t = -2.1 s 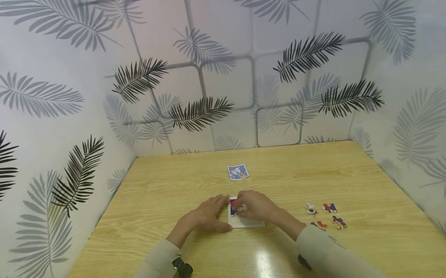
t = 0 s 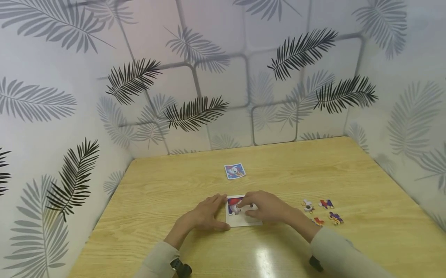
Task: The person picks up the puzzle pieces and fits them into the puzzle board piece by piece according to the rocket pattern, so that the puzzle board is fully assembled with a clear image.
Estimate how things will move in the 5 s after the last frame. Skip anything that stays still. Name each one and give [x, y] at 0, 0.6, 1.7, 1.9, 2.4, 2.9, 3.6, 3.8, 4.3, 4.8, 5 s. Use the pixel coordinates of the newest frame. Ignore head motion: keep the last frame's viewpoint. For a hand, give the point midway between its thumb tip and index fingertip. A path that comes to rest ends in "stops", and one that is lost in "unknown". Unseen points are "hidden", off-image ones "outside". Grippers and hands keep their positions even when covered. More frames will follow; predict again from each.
white puzzle piece with black spot: [308, 205] [308, 205] [308, 205] [308, 205] [308, 206] [301, 201] [283, 197] [276, 197] [266, 198] [256, 203] [252, 205]
right hand: [241, 205] [264, 199] [296, 198] [299, 197] [301, 198] [296, 195] [278, 192] [273, 193] [264, 194] [256, 199] [252, 202]

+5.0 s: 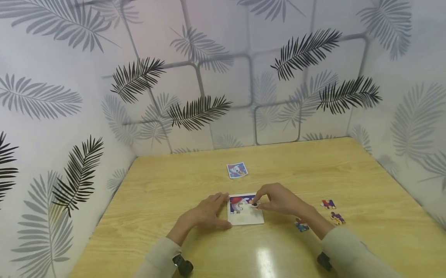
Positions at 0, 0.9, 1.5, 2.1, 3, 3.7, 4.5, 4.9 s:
white puzzle piece with black spot: [254, 204] [244, 207] stops
right hand: [254, 201] [244, 204] [243, 205] [244, 207] [256, 200] [291, 194] [317, 197] [321, 200]

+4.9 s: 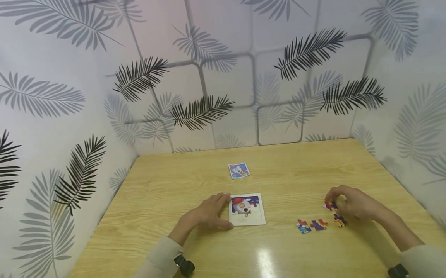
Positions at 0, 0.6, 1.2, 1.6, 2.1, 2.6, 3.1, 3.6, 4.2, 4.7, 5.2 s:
red and dark blue puzzle piece: [330, 205] [328, 205] [318, 200] [310, 197] [301, 197] [280, 199] [267, 202] [257, 207] stops
right hand: [323, 201] [321, 202] [313, 196] [307, 194] [299, 194] [279, 195] [267, 199] [257, 203] [255, 204] [257, 205] [260, 201]

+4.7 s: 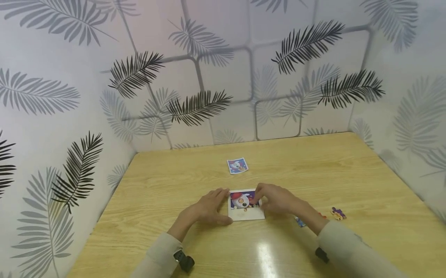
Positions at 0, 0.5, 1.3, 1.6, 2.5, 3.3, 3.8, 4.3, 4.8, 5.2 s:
light blue and red puzzle piece: [300, 222] [300, 222] [300, 222] [300, 222] [295, 217] [261, 206] [249, 207] [238, 211] [234, 213] [234, 214]
right hand: [255, 200] [258, 197] [283, 201] [291, 206] [290, 211] [260, 201] [248, 202] [240, 206] [236, 208] [236, 209]

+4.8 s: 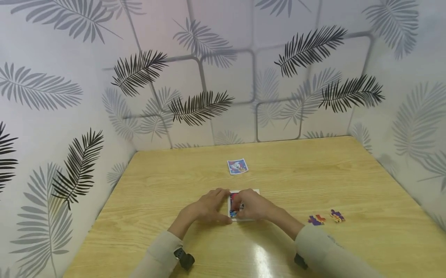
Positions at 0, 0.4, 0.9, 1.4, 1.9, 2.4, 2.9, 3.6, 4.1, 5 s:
purple and orange puzzle piece: [316, 220] [316, 220] [316, 220] [316, 220] [316, 220] [316, 220] [316, 220] [316, 220] [319, 220] [295, 210]
right hand: [236, 209] [236, 209] [236, 209] [238, 208] [251, 204] [269, 203] [285, 203] [305, 208] [310, 212] [290, 203]

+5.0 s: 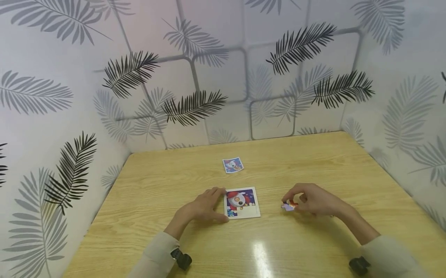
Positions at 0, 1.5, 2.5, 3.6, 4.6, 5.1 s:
purple and orange puzzle piece: [289, 206] [244, 210] stops
right hand: [284, 200] [242, 206] [242, 207] [293, 194] [321, 203] [317, 204]

